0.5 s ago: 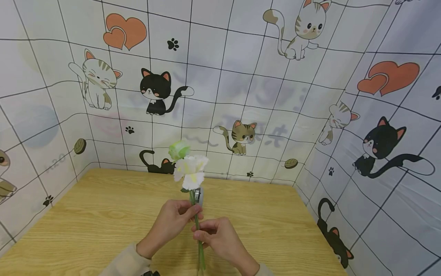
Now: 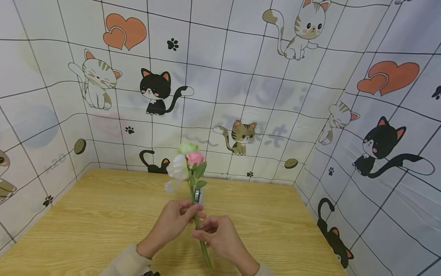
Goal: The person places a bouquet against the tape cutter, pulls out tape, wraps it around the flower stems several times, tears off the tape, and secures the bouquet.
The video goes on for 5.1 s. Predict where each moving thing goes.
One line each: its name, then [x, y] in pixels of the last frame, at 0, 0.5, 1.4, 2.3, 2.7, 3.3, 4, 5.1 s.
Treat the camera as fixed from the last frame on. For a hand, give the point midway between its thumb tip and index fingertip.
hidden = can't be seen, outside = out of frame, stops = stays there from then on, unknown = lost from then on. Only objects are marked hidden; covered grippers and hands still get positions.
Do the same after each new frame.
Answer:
artificial flower bouquet: [193, 193] [193, 192] [193, 193] [202, 194] [211, 195] [226, 199] [243, 202] [259, 206]
left hand: [204, 209] [205, 207] [206, 208] [204, 212] [197, 214] [182, 214] [164, 216] [156, 216]
right hand: [197, 232] [197, 233] [199, 232] [206, 230] [215, 229] [230, 228] [247, 228] [265, 228]

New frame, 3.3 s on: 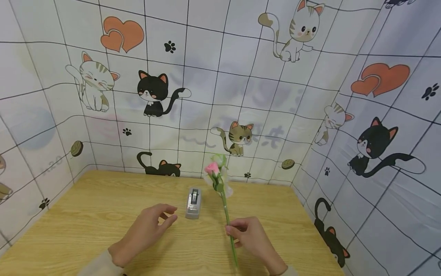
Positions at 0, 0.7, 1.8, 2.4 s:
artificial flower bouquet: [223, 199] [241, 203] [257, 206] [257, 207]
left hand: [180, 215] [162, 217] [154, 218] [155, 219]
right hand: [228, 229] [245, 228] [263, 228] [262, 230]

